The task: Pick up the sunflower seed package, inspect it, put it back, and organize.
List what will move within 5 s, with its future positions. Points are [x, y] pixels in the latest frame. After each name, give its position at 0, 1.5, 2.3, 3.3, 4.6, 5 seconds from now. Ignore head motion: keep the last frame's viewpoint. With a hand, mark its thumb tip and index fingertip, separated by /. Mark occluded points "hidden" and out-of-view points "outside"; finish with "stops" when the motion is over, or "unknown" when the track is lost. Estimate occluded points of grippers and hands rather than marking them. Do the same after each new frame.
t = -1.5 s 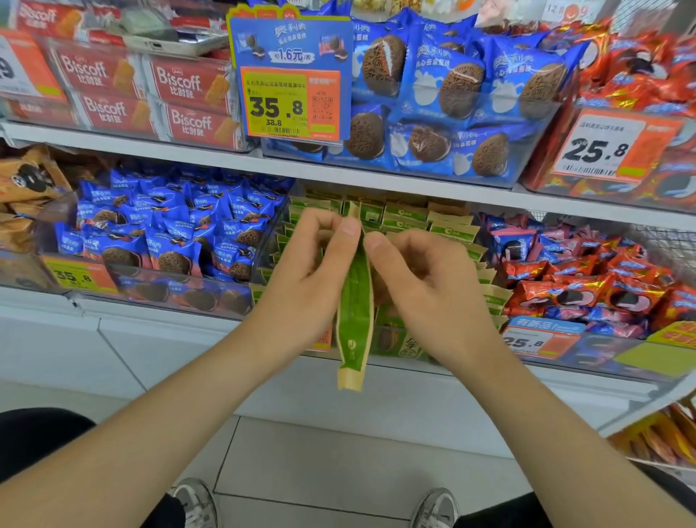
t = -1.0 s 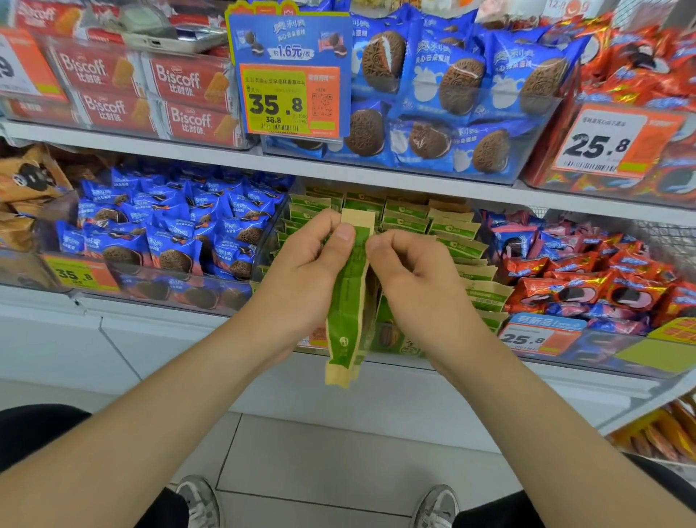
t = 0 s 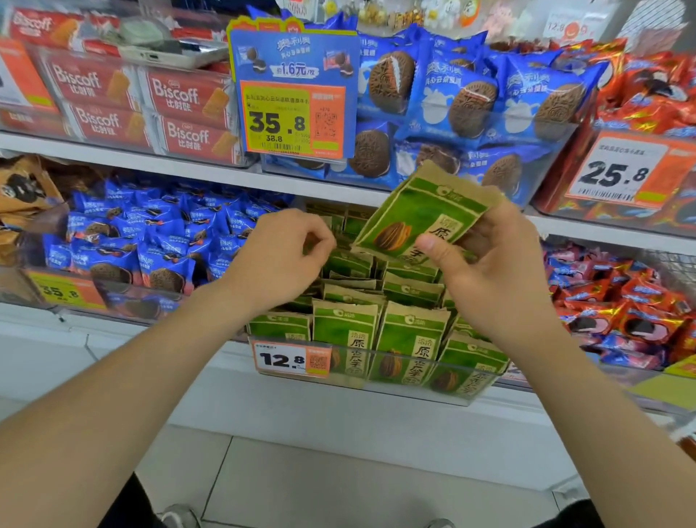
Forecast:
green sunflower seed packet: [424, 218] [350, 287] [356, 291] hidden hidden hidden
green sunflower seed packet: hidden [350, 251] [349, 254] [333, 303] [374, 243] [382, 241]
left hand: [332, 245]/[337, 253] [346, 276]/[328, 279] [346, 286]/[351, 282] [316, 231]/[322, 229] [355, 229]/[346, 257] [374, 290]/[371, 304]
right hand: [420, 243]/[435, 202] [356, 256]/[374, 294] [377, 251]/[369, 247] [372, 262]/[345, 257] [379, 261]/[381, 290] [401, 259]/[379, 285]

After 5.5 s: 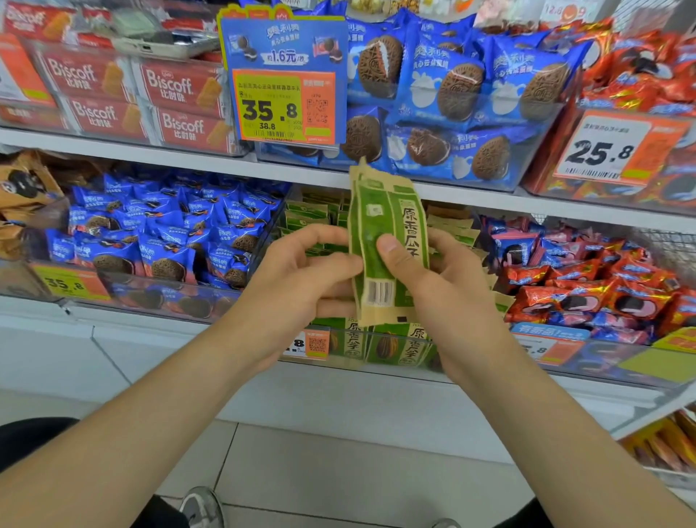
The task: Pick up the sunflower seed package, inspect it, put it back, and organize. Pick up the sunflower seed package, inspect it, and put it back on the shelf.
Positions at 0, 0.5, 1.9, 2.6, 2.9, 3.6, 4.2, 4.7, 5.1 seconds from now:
green sunflower seed packet: [386, 244] [359, 237] [344, 291] [380, 281] [407, 213] [357, 222] [337, 239] [336, 243] [343, 244]
left hand: [365, 263]/[363, 250] [341, 248]/[321, 222] [345, 232]/[343, 257] [362, 281]/[376, 278] [349, 222]/[363, 235] [332, 264]/[335, 217] [330, 263]/[337, 218] [328, 270]/[339, 208] [338, 266]/[334, 249]
right hand: [387, 240]/[391, 229] [393, 250]/[369, 254] [369, 239]/[368, 281] [402, 234]/[407, 237] [408, 232]/[419, 194] [374, 231]/[372, 213] [331, 261]/[319, 226] [346, 262]/[344, 252] [356, 241]/[349, 214]

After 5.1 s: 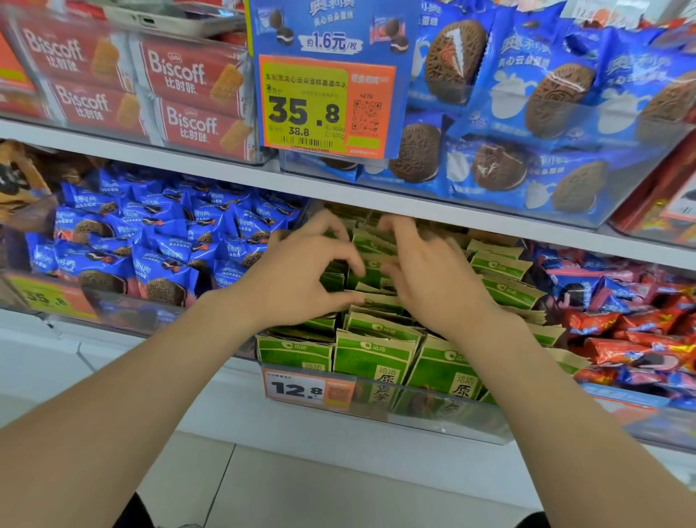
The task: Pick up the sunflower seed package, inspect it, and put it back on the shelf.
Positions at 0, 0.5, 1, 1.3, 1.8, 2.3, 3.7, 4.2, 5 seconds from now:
green sunflower seed packet: [375, 274] [382, 291] [374, 304] [386, 305] [386, 305] hidden hidden hidden hidden
green sunflower seed packet: hidden hidden [385, 259] [376, 261] [378, 270] [469, 237] [443, 399] [399, 312] [442, 293]
left hand: [368, 300]/[364, 278] [376, 280]/[352, 298] [362, 275]/[372, 283] [359, 271]/[374, 264] [372, 289]/[376, 290] [318, 260]/[344, 256] [437, 326]/[448, 362] [380, 277]/[387, 307] [409, 359]/[413, 380]
right hand: [388, 267]/[382, 237] [385, 255]/[391, 280] [384, 274]/[399, 315] [387, 263]/[383, 245] [403, 268]/[388, 260] [544, 214]/[532, 200] [473, 315]/[437, 322] [402, 383]/[432, 353] [473, 322]/[457, 300]

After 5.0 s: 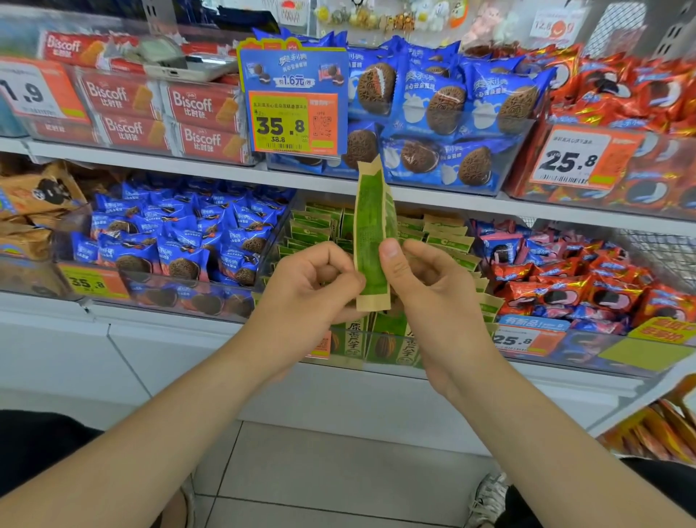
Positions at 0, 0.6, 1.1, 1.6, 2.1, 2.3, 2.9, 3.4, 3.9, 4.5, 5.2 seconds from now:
green sunflower seed packet: [373, 234] [361, 225] [367, 232] [348, 287] [364, 317] [362, 316] [387, 296] [400, 211] [359, 238] [349, 242] [347, 239]
left hand: [358, 282]/[358, 290] [350, 277]/[356, 258] [370, 294]/[351, 276] [352, 239]/[329, 249] [359, 259]/[363, 277] [360, 261]/[364, 276] [371, 287]/[376, 305] [333, 233]/[340, 237] [337, 252]/[338, 269] [340, 238]/[316, 272] [349, 269]/[333, 273]
right hand: [388, 245]/[391, 245] [408, 251]/[388, 244] [389, 265]/[381, 265] [360, 303]/[362, 293] [385, 254]/[374, 286] [386, 258]/[373, 286] [393, 266]/[404, 261] [412, 210]/[422, 211] [371, 235]/[372, 230] [363, 244]/[361, 239] [360, 254]/[347, 218]

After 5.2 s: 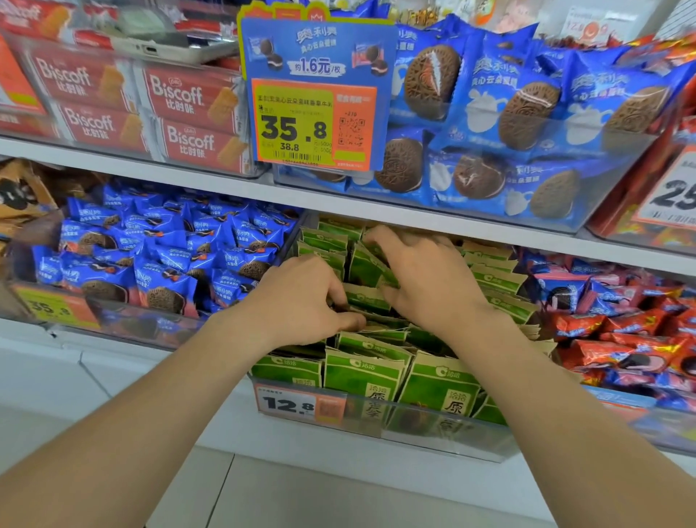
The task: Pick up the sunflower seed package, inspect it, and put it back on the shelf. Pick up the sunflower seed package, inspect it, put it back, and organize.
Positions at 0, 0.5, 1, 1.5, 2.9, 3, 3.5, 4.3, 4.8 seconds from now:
green sunflower seed packet: [370, 271] [371, 276] [371, 277] [367, 296] [372, 296] [372, 296] hidden hidden hidden
green sunflower seed packet: hidden hidden hidden hidden [376, 273] [380, 274] [458, 267] [434, 343] [423, 333]
left hand: [372, 313]/[350, 314] [369, 295]/[338, 316] [356, 296]/[340, 313] [346, 298]/[361, 300] [330, 285]/[370, 279] [322, 290]/[367, 280] [344, 222]/[373, 240] [464, 271]/[433, 299] [412, 277]/[427, 308]
right hand: [384, 290]/[371, 245] [399, 274]/[392, 251] [394, 274]/[379, 267] [379, 288]/[390, 307] [404, 280]/[393, 257] [410, 277]/[404, 264] [551, 212]/[562, 196] [462, 269]/[444, 305] [432, 283]/[428, 311]

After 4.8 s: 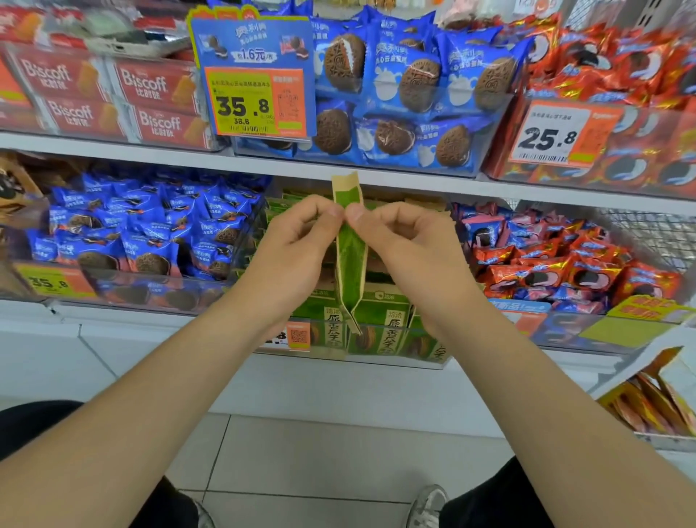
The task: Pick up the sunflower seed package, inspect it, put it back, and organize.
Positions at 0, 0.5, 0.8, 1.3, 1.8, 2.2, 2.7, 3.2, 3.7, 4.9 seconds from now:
green sunflower seed packet: [350, 250] [350, 217] [347, 214] [358, 223] [333, 218] [341, 207] [317, 273] [321, 292] [349, 296] [363, 205]
left hand: [340, 211]/[352, 232] [347, 226]/[349, 257] [341, 257]/[351, 267] [327, 235]/[347, 245] [312, 228]/[322, 225] [355, 274]/[353, 233] [299, 204]/[295, 231] [321, 226]/[335, 252] [344, 240]/[348, 272] [324, 224]/[322, 216]
right hand: [350, 210]/[354, 235] [367, 213]/[377, 262] [367, 223]/[352, 258] [363, 225]/[359, 233] [363, 237]/[343, 239] [355, 243]/[350, 243] [332, 296]/[333, 299] [345, 232]/[349, 270] [360, 233]/[371, 242] [361, 208]/[368, 186]

